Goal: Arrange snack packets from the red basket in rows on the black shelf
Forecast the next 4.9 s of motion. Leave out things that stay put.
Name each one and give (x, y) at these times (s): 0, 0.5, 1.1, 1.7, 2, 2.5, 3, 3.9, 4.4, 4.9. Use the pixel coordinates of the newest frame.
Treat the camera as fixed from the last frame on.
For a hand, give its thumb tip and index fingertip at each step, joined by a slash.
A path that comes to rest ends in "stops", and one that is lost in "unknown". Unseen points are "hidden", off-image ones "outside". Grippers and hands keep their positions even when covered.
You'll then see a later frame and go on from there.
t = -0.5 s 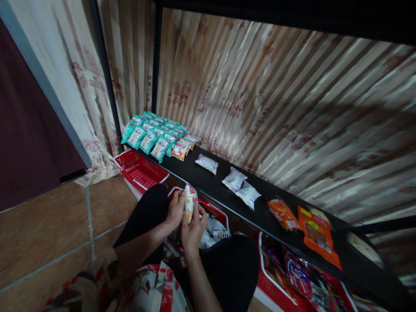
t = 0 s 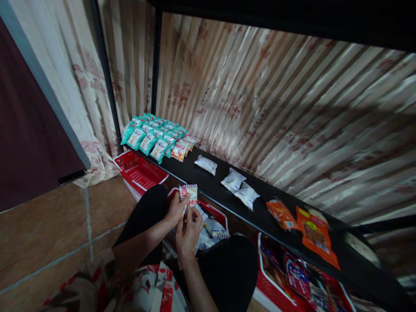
cream and red snack packet with striped ends: (189, 199) (188, 202) (191, 208) (196, 209) (199, 207) (203, 198) (200, 181) (186, 160) (181, 150) (180, 148)
left hand: (188, 194)/(186, 194) (186, 192)/(187, 196) (190, 195)/(192, 201) (192, 198)/(194, 203) (194, 201)/(195, 207) (199, 200)/(198, 201) (195, 182)/(194, 182) (180, 166)/(179, 162) (173, 166)/(175, 157) (172, 166)/(175, 156)
right hand: (182, 217)/(188, 204) (193, 213)/(195, 206) (196, 208)/(190, 204) (202, 208)/(192, 207) (204, 208)/(196, 207) (206, 201)/(200, 200) unknown

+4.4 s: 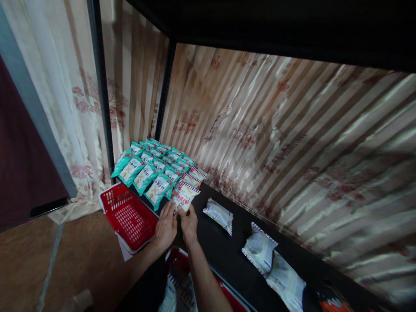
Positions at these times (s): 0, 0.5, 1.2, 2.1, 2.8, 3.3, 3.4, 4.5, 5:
left hand: (172, 218)/(176, 203) (170, 217)/(176, 202) (171, 216)/(176, 201) (183, 249)/(190, 242) outside outside outside (194, 291)/(192, 311) (200, 282)/(200, 304)

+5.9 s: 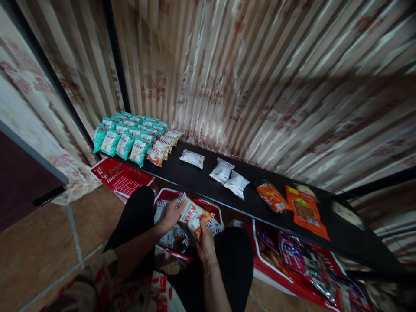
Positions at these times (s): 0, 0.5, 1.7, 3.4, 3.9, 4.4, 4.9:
cream and red snack packet with striped ends: (194, 217) (195, 215) (182, 213) (181, 208) (181, 210) (183, 209) (183, 206)
left hand: (185, 201)/(183, 208) (184, 200)/(183, 205) (176, 194)/(183, 201) unknown
right hand: (201, 216)/(197, 214) (199, 217)/(195, 215) (189, 232)/(185, 210) (188, 220)/(194, 210) (185, 216)/(189, 209) (184, 214)/(189, 209) (182, 213)/(188, 206)

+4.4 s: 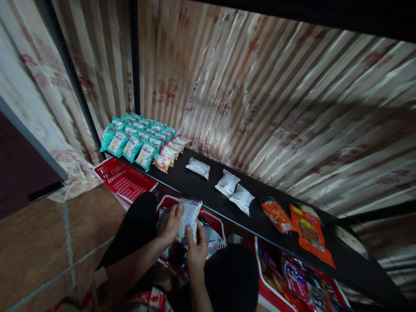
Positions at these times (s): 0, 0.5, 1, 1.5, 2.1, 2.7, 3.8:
cream and red snack packet with striped ends: (188, 221) (190, 219) (189, 219) (186, 216) (186, 204) (194, 197) (190, 183)
right hand: (190, 227)/(194, 221) (189, 226)/(194, 218) (185, 226)/(193, 217) (181, 226)/(189, 213) (179, 223)/(184, 208) (198, 210)/(198, 204) (187, 191)/(189, 189)

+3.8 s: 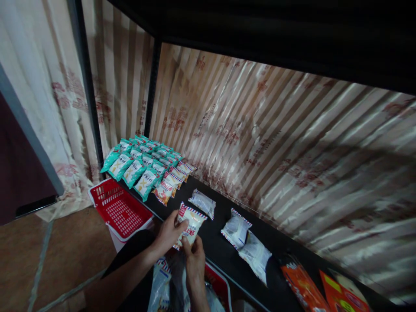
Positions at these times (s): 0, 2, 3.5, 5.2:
cream and red snack packet with striped ends: (190, 226) (168, 190) (169, 188) (167, 191)
left hand: (186, 221)/(184, 215) (154, 207)/(158, 193) (163, 197)/(166, 184) (162, 195)/(161, 182)
right hand: (185, 237)/(187, 232) (161, 195)/(167, 195) (170, 186)/(179, 181) unknown

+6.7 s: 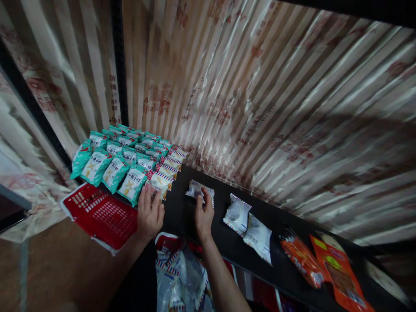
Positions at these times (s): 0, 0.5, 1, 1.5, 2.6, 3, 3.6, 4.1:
white snack packet with striped ends: (192, 267) (189, 272) (191, 275) (203, 289) (224, 292) (237, 288) (231, 279) (226, 281)
left hand: (162, 207)/(161, 192) (180, 259)/(179, 252) (182, 266)/(183, 251) (195, 281)/(200, 263) (214, 253)/(212, 238) (227, 260)/(222, 249) (218, 251)/(211, 243) (204, 243)/(204, 242)
right hand: (201, 196)/(202, 189) (204, 275)/(202, 264) (203, 290)/(200, 275) (210, 297)/(207, 280) (225, 292)/(219, 272) (232, 287)/(223, 268) (231, 283)/(221, 267) (231, 286)/(219, 260)

